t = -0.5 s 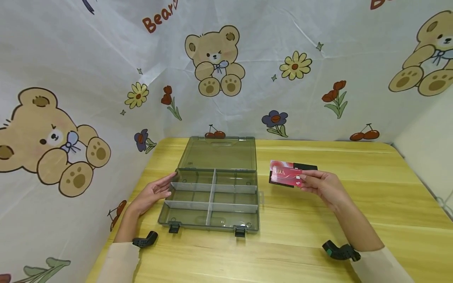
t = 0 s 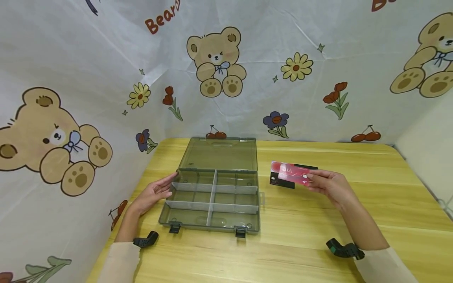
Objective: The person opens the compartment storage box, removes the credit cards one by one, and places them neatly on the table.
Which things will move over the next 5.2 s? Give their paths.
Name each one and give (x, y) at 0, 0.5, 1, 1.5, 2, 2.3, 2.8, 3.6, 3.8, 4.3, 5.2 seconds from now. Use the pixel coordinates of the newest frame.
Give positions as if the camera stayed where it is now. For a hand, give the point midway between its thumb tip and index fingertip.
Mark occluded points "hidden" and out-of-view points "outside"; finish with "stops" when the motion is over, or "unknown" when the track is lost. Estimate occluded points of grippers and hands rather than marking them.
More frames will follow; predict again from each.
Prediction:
red VIP card: (294, 174) (301, 173) (306, 174) (310, 176) (312, 180) (311, 182) stops
right hand: (312, 175) (319, 174) (323, 174) (328, 176) (329, 178) stops

